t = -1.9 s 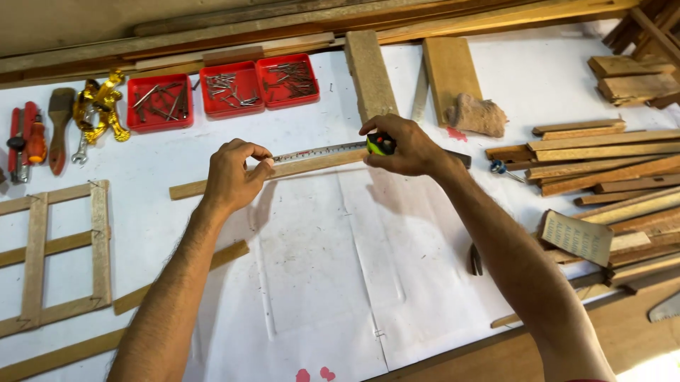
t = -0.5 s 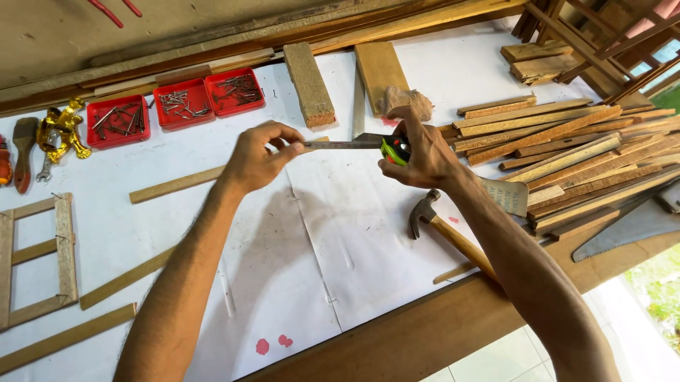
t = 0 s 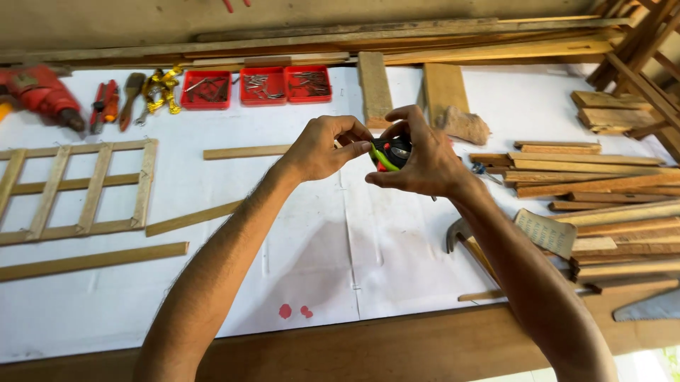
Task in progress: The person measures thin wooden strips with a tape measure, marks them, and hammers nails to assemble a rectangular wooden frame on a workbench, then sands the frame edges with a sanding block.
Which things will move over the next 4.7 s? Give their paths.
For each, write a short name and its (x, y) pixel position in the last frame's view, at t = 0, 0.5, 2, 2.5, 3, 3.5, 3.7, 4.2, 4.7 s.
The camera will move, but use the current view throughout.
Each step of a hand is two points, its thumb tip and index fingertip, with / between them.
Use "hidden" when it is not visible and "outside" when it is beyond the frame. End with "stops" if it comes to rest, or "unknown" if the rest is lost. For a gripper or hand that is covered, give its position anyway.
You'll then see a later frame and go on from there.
black and green tape measure: (390, 154) (207, 157) (46, 300) stops
long thin wooden strip: (85, 261) (85, 261) (85, 261) (85, 261) (85, 261) (85, 261) (85, 261) (85, 261) (62, 260)
left hand: (370, 148)/(369, 142) (169, 163)/(166, 162) (51, 194)/(48, 198) (214, 157)/(209, 155) (233, 159)/(228, 149) (230, 159)/(224, 146) (207, 169)/(203, 151) (61, 235)/(53, 223) (7, 274)/(8, 263)
right hand: (372, 181)/(392, 117) (184, 200)/(185, 153) (116, 213)/(100, 185) (267, 155)/(267, 150) (296, 151)/(293, 142) (295, 151)/(290, 142) (295, 157)/(291, 139) (134, 227)/(131, 217) (100, 264)/(89, 257)

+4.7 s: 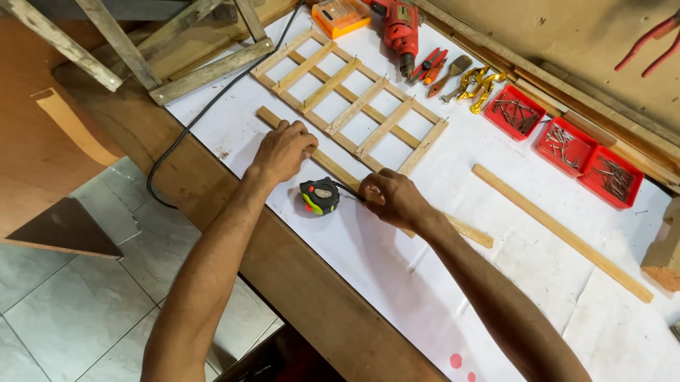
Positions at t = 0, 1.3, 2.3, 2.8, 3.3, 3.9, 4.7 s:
long thin wooden strip: (560, 230) (560, 230) (560, 230) (560, 230) (560, 230) (567, 217) (592, 238)
long thin wooden strip: (331, 167) (527, 261) (530, 273) (529, 289) (527, 292) (510, 277) (536, 283)
short thin wooden strip: (459, 226) (459, 226) (444, 221) (423, 227) stops
left hand: (308, 154)/(313, 147) (506, 248)/(501, 236) (444, 239)/(437, 229) (445, 224)/(446, 215) (464, 212)/(466, 197) (477, 177)/(484, 167) (441, 224)/(444, 215)
right hand: (367, 202)/(365, 190) (554, 284)/(559, 272) (487, 242)/(490, 229) (483, 256)/(486, 243) (493, 252)/(499, 238) (575, 235)/(575, 228) (498, 271)/(496, 251)

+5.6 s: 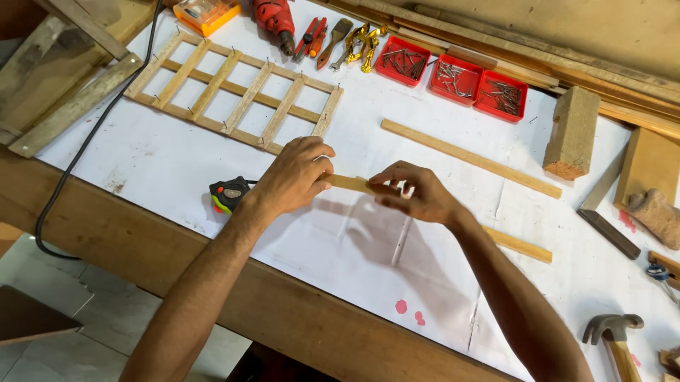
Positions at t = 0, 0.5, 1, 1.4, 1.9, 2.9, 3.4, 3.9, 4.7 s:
long thin wooden strip: (470, 157) (470, 157) (470, 157) (470, 157) (470, 157) (472, 133) (472, 134) (477, 140) (471, 143)
long thin wooden strip: (491, 236) (491, 236) (491, 236) (491, 236) (491, 236) (491, 236) (491, 236) (491, 236) (453, 206)
short thin wooden strip: (348, 183) (460, 152) (532, 158) (486, 176) (393, 148) (383, 155) (382, 154) (381, 156) (376, 151)
left hand: (330, 187)/(326, 177) (436, 152)/(433, 114) (530, 143)/(556, 62) (487, 145)/(507, 85) (393, 151)/(395, 121) (388, 123)/(392, 109) (395, 132)/(394, 110) (395, 134)/(394, 112) (362, 203)/(365, 179)
right hand: (378, 201)/(372, 184) (519, 184)/(513, 154) (537, 219)/(534, 195) (496, 180)/(488, 170) (402, 149)/(397, 144) (419, 128)/(419, 120) (423, 130)/(422, 120) (426, 136)/(424, 123) (389, 196)/(385, 187)

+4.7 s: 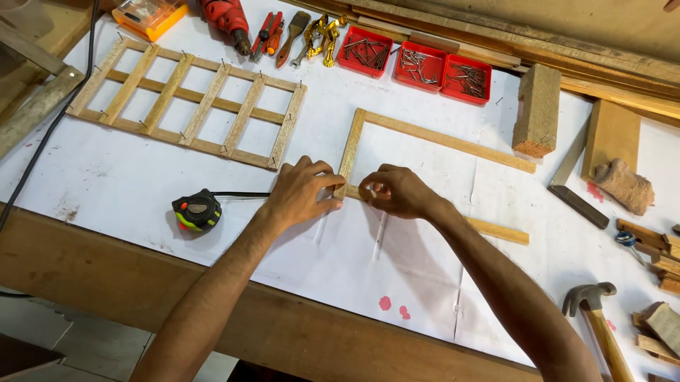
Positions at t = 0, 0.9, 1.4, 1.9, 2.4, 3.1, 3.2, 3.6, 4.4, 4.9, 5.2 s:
short thin wooden strip: (350, 153) (352, 148) (350, 158) (352, 152) (360, 163) stops
claw hammer with wooden handle: (606, 340) (606, 340) (606, 340) (606, 340) (606, 340) (606, 340) (606, 340) (594, 350) (582, 247) (556, 239) (556, 239)
left hand: (340, 209)/(341, 183) (342, 206)/(341, 179) (354, 164)/(356, 132) (353, 161)/(358, 132) (443, 151)/(450, 128) (654, 299)/(672, 277) (641, 306)/(654, 286) (570, 312)/(602, 294) (535, 226)/(544, 203) (510, 212)/(509, 191) (467, 185)/(459, 169)
right hand: (367, 199)/(363, 190) (374, 205)/(368, 194) (399, 143)/(395, 119) (408, 132)/(395, 119) (548, 150)/(537, 130) outside outside (612, 353)/(619, 329) (567, 243)/(576, 223) (551, 226)/(557, 209) (521, 227)/(527, 209)

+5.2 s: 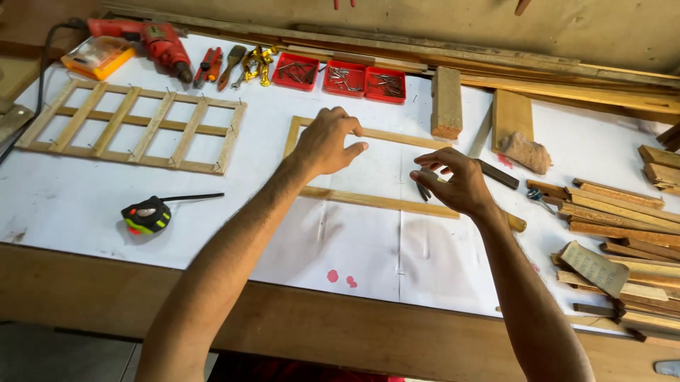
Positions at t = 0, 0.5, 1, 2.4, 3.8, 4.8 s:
small metal nail: hidden hidden hidden hidden (241, 109) (388, 122)
left hand: (366, 149)/(358, 137) (306, 100)/(297, 89) (341, 97)/(338, 88) (370, 100)/(373, 97) (230, 113)/(231, 99) (391, 118)/(391, 121)
right hand: (415, 176)/(418, 163) (374, 162)/(376, 152) (402, 110)/(404, 106) (399, 101)/(399, 108) (257, 111)/(256, 116) (415, 156)/(415, 153)

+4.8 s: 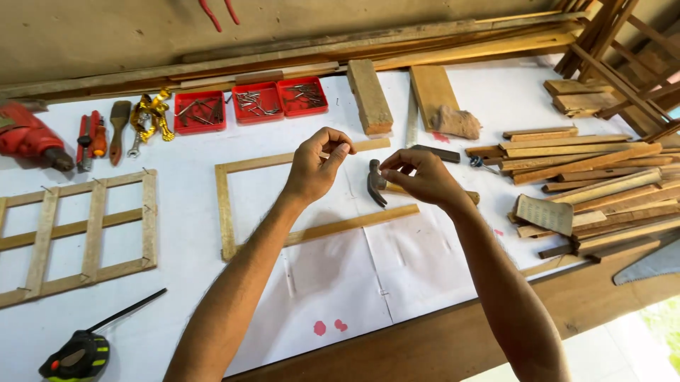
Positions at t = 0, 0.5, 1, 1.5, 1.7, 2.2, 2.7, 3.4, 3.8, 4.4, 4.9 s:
claw hammer with wooden handle: (420, 191) (426, 188) (425, 195) (382, 178) (327, 184) (295, 182) (299, 182) (299, 184) (298, 184) (278, 172) (271, 186)
small metal nail: (346, 150) (365, 170) (360, 171) (225, 176) (205, 175) (217, 174) (223, 175) (225, 178) stops
left hand: (348, 146)/(349, 147) (368, 169)/(366, 170) (362, 169)/(361, 171) (227, 173)/(226, 171) (203, 174)/(205, 171) (216, 172)/(217, 172) (222, 176)/(223, 175) (225, 178)/(225, 178) stops
right hand: (384, 174)/(382, 169) (400, 193)/(396, 178) (398, 202)/(398, 186) (353, 156)/(358, 155) (297, 157)/(302, 166) (259, 161)/(271, 169) (264, 160)/(270, 168) (263, 162)/(271, 172) (262, 160)/(270, 171) (244, 160)/(247, 150) (242, 177)/(247, 170)

